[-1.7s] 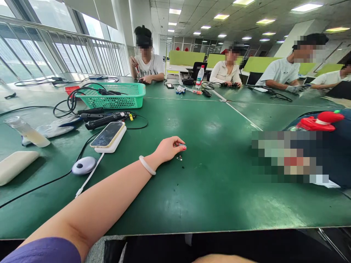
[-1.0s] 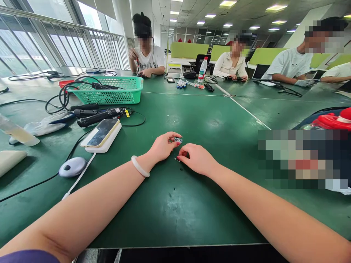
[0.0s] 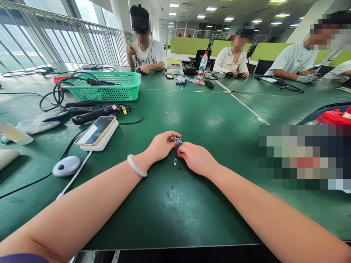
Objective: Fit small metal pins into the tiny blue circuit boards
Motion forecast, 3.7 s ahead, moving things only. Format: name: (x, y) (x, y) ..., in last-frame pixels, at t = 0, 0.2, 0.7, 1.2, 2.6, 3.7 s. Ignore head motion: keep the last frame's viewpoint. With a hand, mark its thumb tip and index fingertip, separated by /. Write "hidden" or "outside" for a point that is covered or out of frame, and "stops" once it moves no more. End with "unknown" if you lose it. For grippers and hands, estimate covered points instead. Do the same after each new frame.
left hand: (177, 144)/(180, 138) (177, 144)/(180, 138) (178, 145)/(181, 140) (178, 145)/(181, 141) (182, 149)/(183, 143) (186, 149)/(185, 141)
right hand: (181, 154)/(180, 157) (181, 154)/(180, 157) (183, 154)/(180, 157) (179, 156)/(180, 159) (185, 145)/(186, 147) (187, 143)/(187, 144)

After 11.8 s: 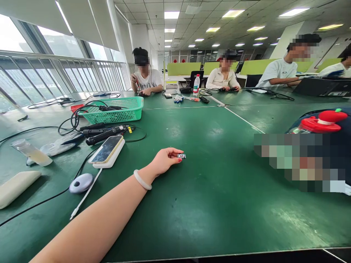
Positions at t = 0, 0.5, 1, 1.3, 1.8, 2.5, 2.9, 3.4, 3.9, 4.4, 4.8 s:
left hand: (182, 161)/(183, 153) (183, 161)/(183, 154) (181, 157)/(182, 150) (179, 153)/(180, 148) (179, 150)/(181, 147) (135, 148)/(140, 145) (136, 150)/(137, 148) (138, 147)/(139, 146) (152, 147)/(156, 146) (177, 151)/(181, 152) (171, 146)/(176, 145)

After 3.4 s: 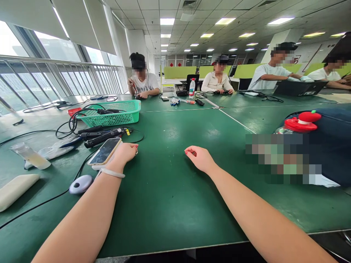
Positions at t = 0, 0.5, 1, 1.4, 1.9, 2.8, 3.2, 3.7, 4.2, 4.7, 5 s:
tiny blue circuit board: hidden hidden hidden hidden (168, 153) (175, 156) (175, 155) (172, 152) (160, 144) (171, 154) (170, 154)
left hand: (136, 149)/(138, 148) (150, 148)/(154, 147) (173, 152)/(177, 152) (168, 147)/(173, 146) (170, 154)/(173, 151) (175, 161)/(181, 152) (176, 160)/(179, 150) (174, 155)/(175, 150) (162, 147)/(162, 142) (173, 156)/(176, 151) (172, 156)/(176, 151)
right hand: (187, 152)/(185, 153) (185, 153)/(183, 155) (180, 161)/(178, 159) (175, 167)/(173, 164) (183, 154)/(178, 154) (179, 155)/(179, 159) (179, 155)/(181, 160) (184, 155)/(179, 158) (178, 163)/(178, 164) (180, 161)/(178, 164) (180, 160)/(179, 163)

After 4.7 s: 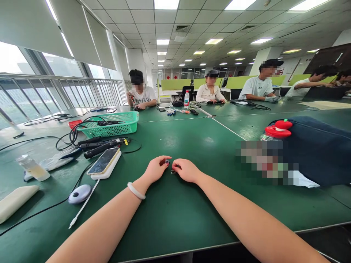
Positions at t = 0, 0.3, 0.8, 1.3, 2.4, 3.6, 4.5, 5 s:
tiny blue circuit board: (167, 161) (166, 161) (166, 162) (167, 163) (173, 163) (173, 163) (177, 155) (186, 158)
left hand: (168, 163)/(172, 159) (168, 163)/(171, 159) (168, 164)/(172, 159) (168, 164)/(173, 162) (173, 167)/(174, 162) (175, 166)/(174, 161) (177, 156)/(177, 154) (187, 160)/(188, 156)
right hand: (175, 168)/(174, 171) (175, 167)/(175, 170) (175, 166)/(174, 168) (177, 166)/(178, 168) (178, 160)/(179, 164) (178, 160)/(177, 161) (182, 169)/(179, 171) (159, 192)/(145, 185)

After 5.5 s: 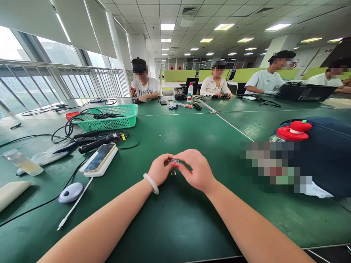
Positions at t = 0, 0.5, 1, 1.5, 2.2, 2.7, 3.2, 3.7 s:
tiny blue circuit board: (177, 160) (169, 160) (170, 160) (170, 161) (172, 165) (170, 160) stops
right hand: (175, 169)/(171, 162) (176, 172)/(176, 173) (176, 171)/(175, 173) (177, 169)/(176, 172) (178, 164)/(176, 167) (177, 167)/(176, 169) (175, 174)/(174, 177) (178, 163)/(175, 165)

